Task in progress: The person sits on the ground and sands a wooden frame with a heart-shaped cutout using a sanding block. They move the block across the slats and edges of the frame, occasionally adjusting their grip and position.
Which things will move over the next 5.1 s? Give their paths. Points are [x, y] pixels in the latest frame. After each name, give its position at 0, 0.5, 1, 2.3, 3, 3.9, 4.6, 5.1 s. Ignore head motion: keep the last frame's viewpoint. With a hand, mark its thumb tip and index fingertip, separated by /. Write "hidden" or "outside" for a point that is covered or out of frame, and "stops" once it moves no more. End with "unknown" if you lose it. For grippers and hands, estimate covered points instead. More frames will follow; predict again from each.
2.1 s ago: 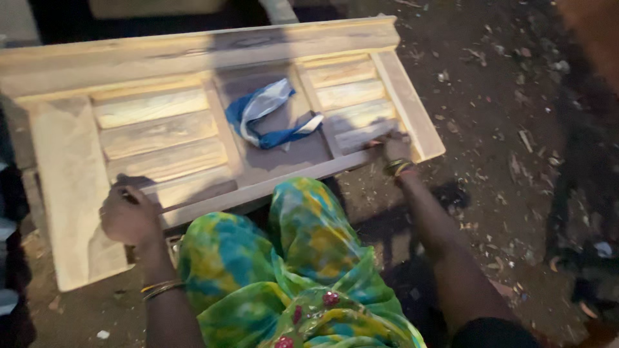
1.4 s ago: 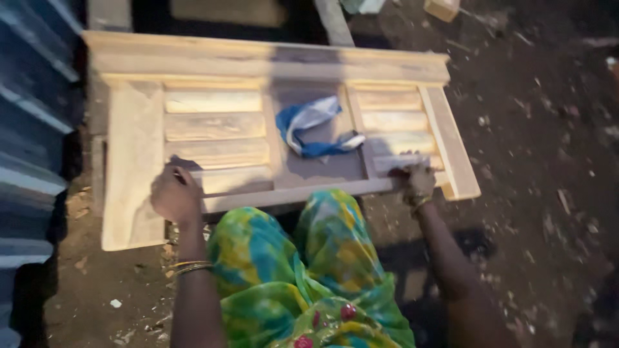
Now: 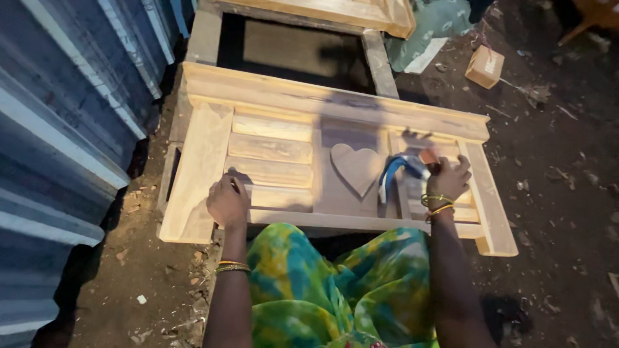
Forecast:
blue and white cloth: [402, 168] [423, 167] stops
small reddish sanding block: [428, 158] [347, 170] [321, 175] [336, 157] [316, 172] [305, 184] [317, 173] [315, 180]
right hand: [434, 166]/[438, 161] [348, 178]/[346, 165] [319, 185]/[319, 174] [337, 170]/[331, 156] [321, 191]/[319, 165] [301, 200]/[303, 179] [314, 192]/[313, 177] [315, 192]/[316, 176]

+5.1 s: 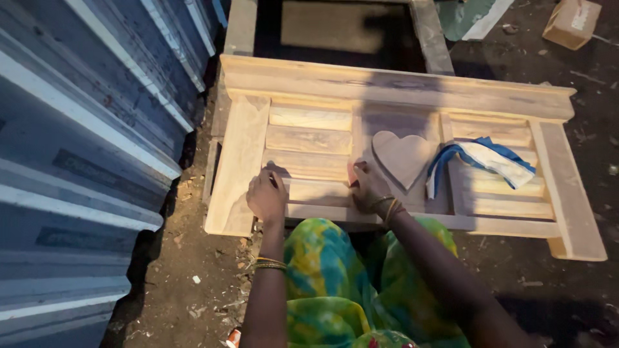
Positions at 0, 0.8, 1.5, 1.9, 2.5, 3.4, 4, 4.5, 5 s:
small reddish sanding block: [352, 172] [350, 167] [352, 182] [351, 175] [353, 178] [349, 137] [355, 158] [347, 107] [348, 152]
right hand: [352, 185]/[353, 168] [351, 181]/[355, 159] [355, 208]/[351, 178] [351, 186]/[355, 168] [353, 193]/[358, 176] [344, 158]/[352, 133] [349, 177]/[355, 153] [336, 125]/[345, 104] [340, 178]/[343, 157]

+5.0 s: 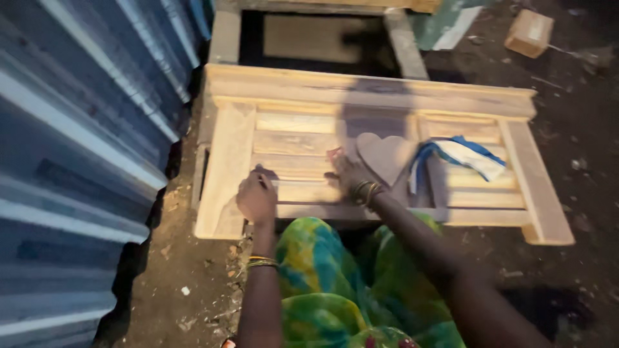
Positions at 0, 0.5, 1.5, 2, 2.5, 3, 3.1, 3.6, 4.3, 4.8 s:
small reddish sanding block: [335, 156] [337, 167] [333, 199] [362, 200] [373, 200] [366, 196] [364, 196] [354, 192] [355, 200] [353, 198]
left hand: [262, 177]/[258, 181] [274, 194]/[270, 190] [316, 242]/[293, 236] [305, 243]/[298, 242] [310, 232]/[304, 229] [243, 222]/[229, 217] [228, 217]/[213, 212] [209, 204]/[189, 205] [199, 201]/[191, 201] [202, 199]/[192, 201]
right hand: [327, 181]/[330, 161] [333, 197]/[331, 172] [347, 214]/[334, 199] [373, 213]/[367, 199] [384, 210]/[384, 204] [374, 203]/[378, 200] [377, 202]/[378, 196] [361, 203]/[364, 199] [367, 205]/[361, 201] [361, 204]/[362, 201]

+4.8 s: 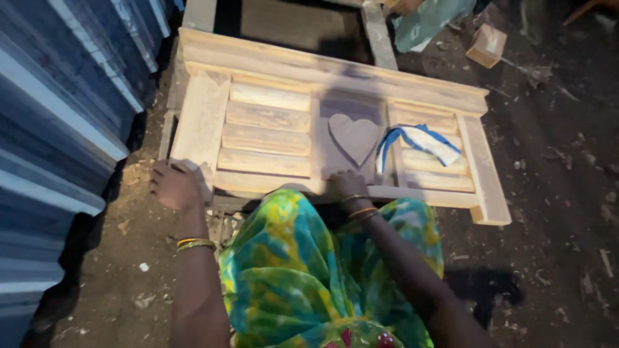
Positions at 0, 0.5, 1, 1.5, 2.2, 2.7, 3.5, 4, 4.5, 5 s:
small reddish sanding block: [329, 179] [334, 186] [358, 184] [367, 188] [341, 183] [351, 181] [344, 179] [339, 181] [337, 180] [333, 181]
right hand: [336, 184]/[337, 183] [343, 189]/[345, 186] [352, 188]/[358, 186] [366, 191]/[365, 186] [346, 183]/[346, 178] [352, 186]/[348, 181] [349, 178]/[346, 178] [349, 184]/[344, 177] [351, 183]/[346, 176] [335, 184]/[338, 179]

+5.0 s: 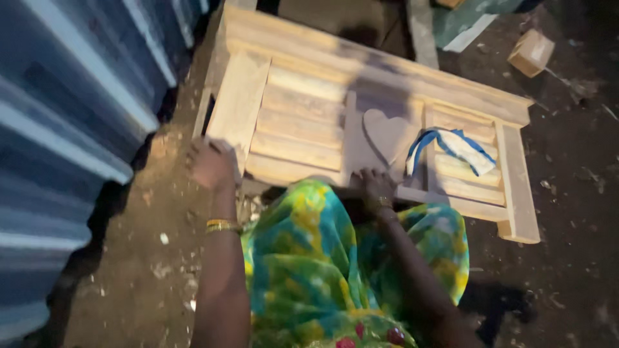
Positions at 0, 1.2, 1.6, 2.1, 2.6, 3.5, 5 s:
small reddish sanding block: [357, 177] [365, 179] [357, 179] [361, 181] [375, 184] [396, 182] [391, 183]
right hand: [359, 180]/[361, 175] [374, 181]/[370, 176] [367, 184]/[366, 179] [371, 185]/[372, 179] [376, 187]/[375, 181] [403, 185]/[399, 177] [394, 181]/[393, 177]

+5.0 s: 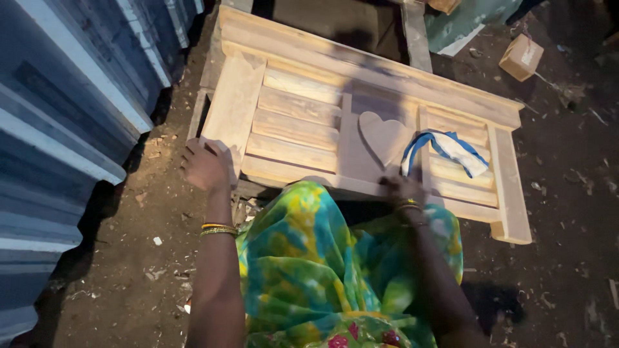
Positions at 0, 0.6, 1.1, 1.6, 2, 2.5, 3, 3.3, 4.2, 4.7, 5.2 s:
small reddish sanding block: [385, 182] [389, 179] [383, 181] [378, 179] [354, 172] [352, 173] [351, 177] [391, 177] [355, 163] [314, 141] [296, 136]
right hand: [388, 180]/[387, 177] [392, 180]/[391, 178] [385, 182]/[383, 177] [383, 181]/[378, 175] [363, 179]/[361, 174] [361, 181]/[360, 175] [362, 181]/[364, 177] [397, 183]/[393, 175] [355, 169]/[355, 159] [323, 145]/[316, 138] [294, 142]/[286, 138]

